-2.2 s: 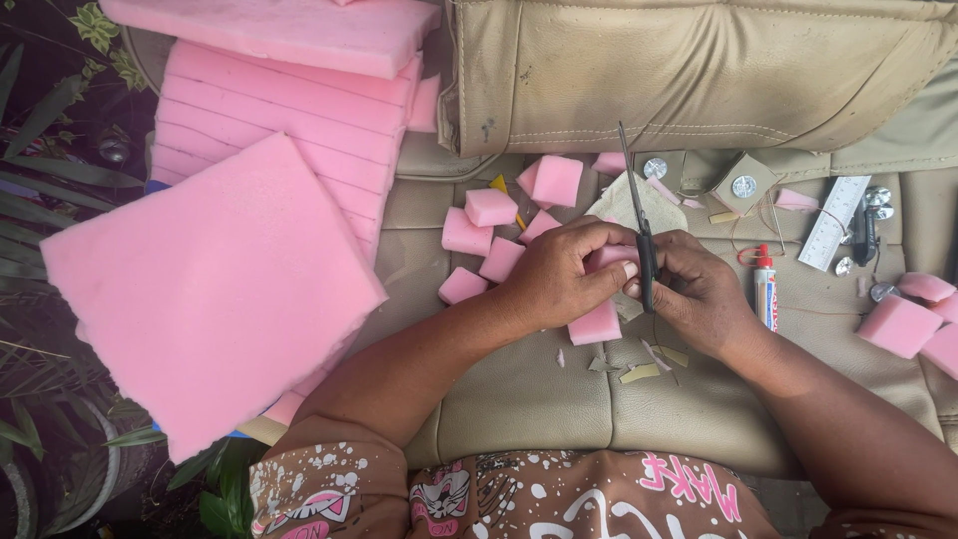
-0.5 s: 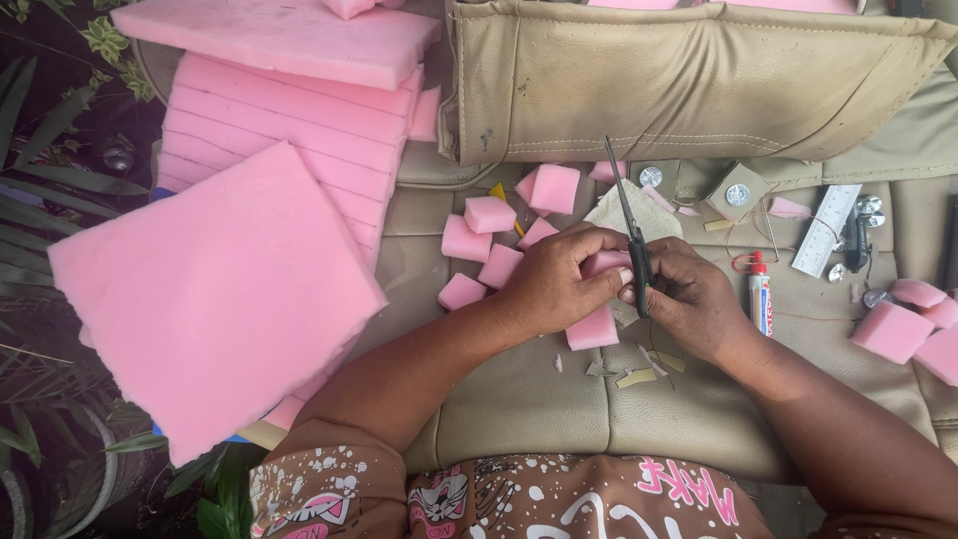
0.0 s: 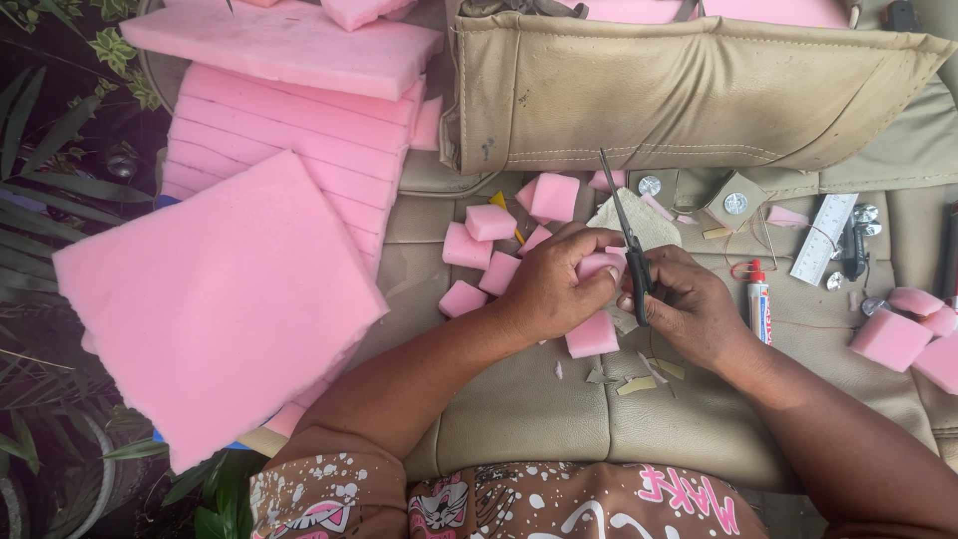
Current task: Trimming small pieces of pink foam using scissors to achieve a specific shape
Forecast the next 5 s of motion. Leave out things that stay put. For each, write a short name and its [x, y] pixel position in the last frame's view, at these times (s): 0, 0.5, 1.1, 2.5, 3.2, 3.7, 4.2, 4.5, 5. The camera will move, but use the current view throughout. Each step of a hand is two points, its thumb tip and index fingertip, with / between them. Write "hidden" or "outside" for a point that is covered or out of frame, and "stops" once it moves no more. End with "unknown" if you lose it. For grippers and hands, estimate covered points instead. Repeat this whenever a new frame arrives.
small pink foam block: [600, 268] [600, 265] [601, 265] [600, 265] [572, 215] [562, 207] [560, 207] [570, 216] [564, 214]
left hand: [610, 271]/[626, 237] [612, 274]/[624, 243] [613, 271]/[625, 241] [617, 269]/[625, 247] [589, 224]/[573, 176] [579, 217]/[566, 176] [580, 216]/[569, 177] [590, 227]/[578, 189] [585, 223]/[574, 185]
right hand: [616, 295]/[628, 294] [615, 297]/[627, 297] [617, 298]/[626, 296] [614, 296]/[621, 291] [624, 305]/[638, 294] [615, 318]/[645, 294] [615, 316]/[650, 308] [610, 313]/[646, 311] [626, 303]/[648, 301]

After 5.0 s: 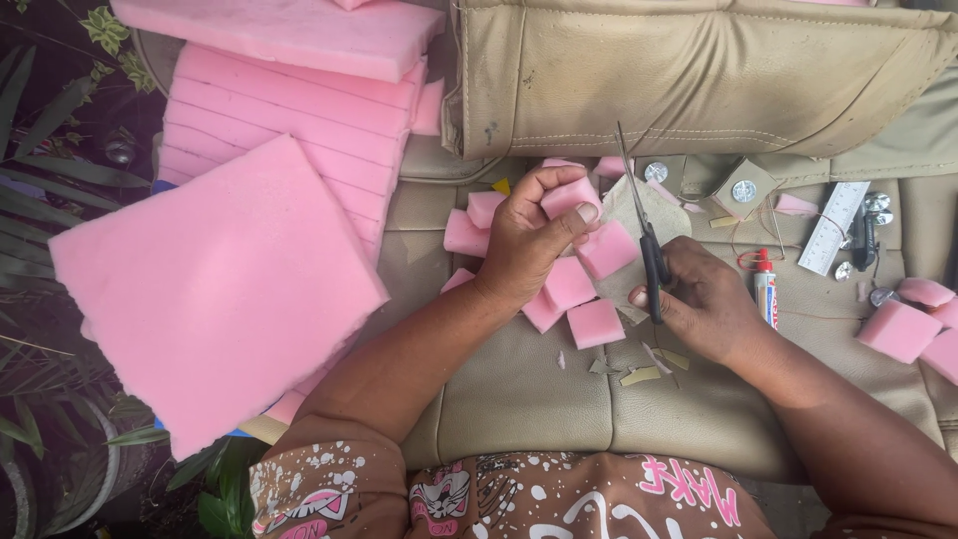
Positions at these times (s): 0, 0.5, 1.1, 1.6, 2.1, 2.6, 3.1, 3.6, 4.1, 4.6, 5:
black-handled scissors: [647, 234] [642, 235] [638, 241] [638, 241] [618, 247] [633, 244] [625, 244] stops
small pink foam block: [570, 201] [581, 221] [582, 222] [571, 204] [568, 210] [568, 209] [578, 217] stops
left hand: [592, 209]/[581, 170] [604, 228]/[599, 200] [606, 227]/[600, 199] [581, 213]/[579, 175] [580, 222]/[575, 187] [574, 222]/[570, 190] [583, 231]/[583, 198] [604, 235]/[592, 197] stops
right hand: [632, 291]/[654, 290] [629, 287]/[646, 288] [618, 296]/[632, 281] [624, 298]/[647, 286] [612, 312]/[644, 298] [623, 303]/[650, 300] [620, 296]/[643, 304] stops

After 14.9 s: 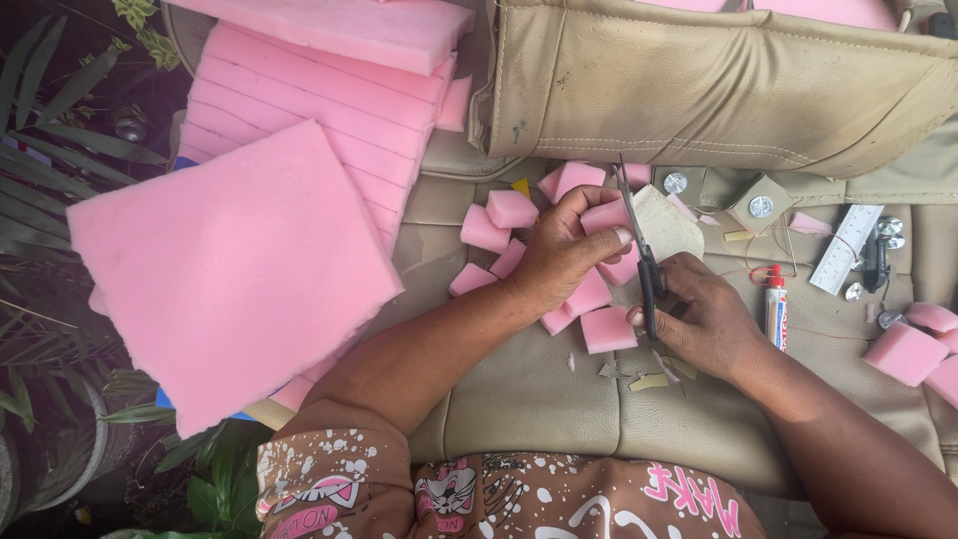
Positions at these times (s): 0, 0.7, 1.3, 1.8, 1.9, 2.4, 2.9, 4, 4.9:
small pink foam block: [605, 219] [605, 217] [592, 198] [593, 211] [592, 212] [589, 212] [591, 215] [602, 212] [590, 203]
left hand: [625, 233]/[620, 197] [625, 232]/[617, 195] [612, 208]/[603, 169] [606, 230]/[604, 192] [607, 229]/[604, 194] [606, 227]/[601, 193] [611, 227]/[602, 197] [621, 230]/[613, 192] [610, 216]/[603, 183]
right hand: [632, 304]/[651, 303] [637, 301]/[650, 292] [643, 305]/[675, 291] [634, 311]/[668, 300] [633, 311]/[667, 300] [631, 312]/[665, 302] [627, 311]/[662, 305] [633, 303]/[661, 299] [635, 314]/[674, 299]

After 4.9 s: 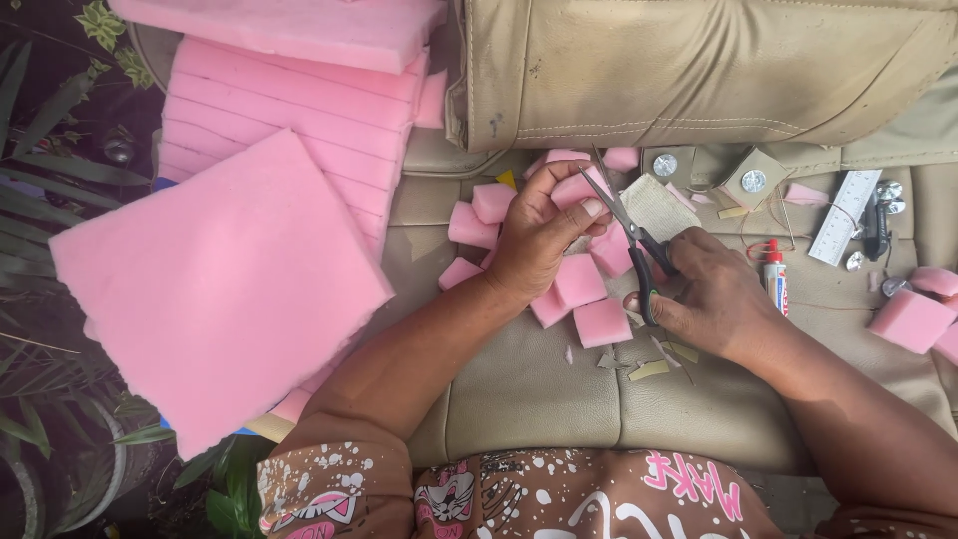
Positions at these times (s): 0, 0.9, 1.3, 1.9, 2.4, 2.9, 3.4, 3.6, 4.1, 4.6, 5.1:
black-handled scissors: [633, 234] [648, 231] [632, 240] [691, 201] [672, 214] [668, 220] [639, 234] [641, 235] [639, 235] [637, 238] [645, 237]
small pink foam block: [578, 190] [581, 195] [577, 199] [609, 303] stops
small pink foam block: [567, 156] [567, 156] [567, 156] [567, 156] [579, 170] [585, 188] [579, 182] [582, 185] [578, 184] [576, 188] [584, 194]
small pink foam block: [536, 168] [536, 168] [536, 168] [536, 168] [583, 188] [609, 269] [611, 277] stops
left hand: [598, 203]/[589, 169] [589, 207]/[587, 172] [590, 211]/[586, 179] [585, 203]/[605, 184] [570, 188]/[578, 148] [580, 195]/[587, 148] [602, 199]/[588, 152] [609, 201]/[595, 156] [602, 200]/[588, 157] [594, 203]/[578, 159] [599, 202]/[586, 168]
right hand: [633, 301]/[672, 283] [638, 286]/[666, 284] [628, 292]/[664, 292] [669, 267]/[689, 264] [651, 266]/[658, 260] [646, 277]/[658, 266] [635, 300]/[670, 280] [636, 301]/[672, 286] [634, 302]/[671, 283] [631, 304]/[663, 285] [632, 297]/[662, 289]

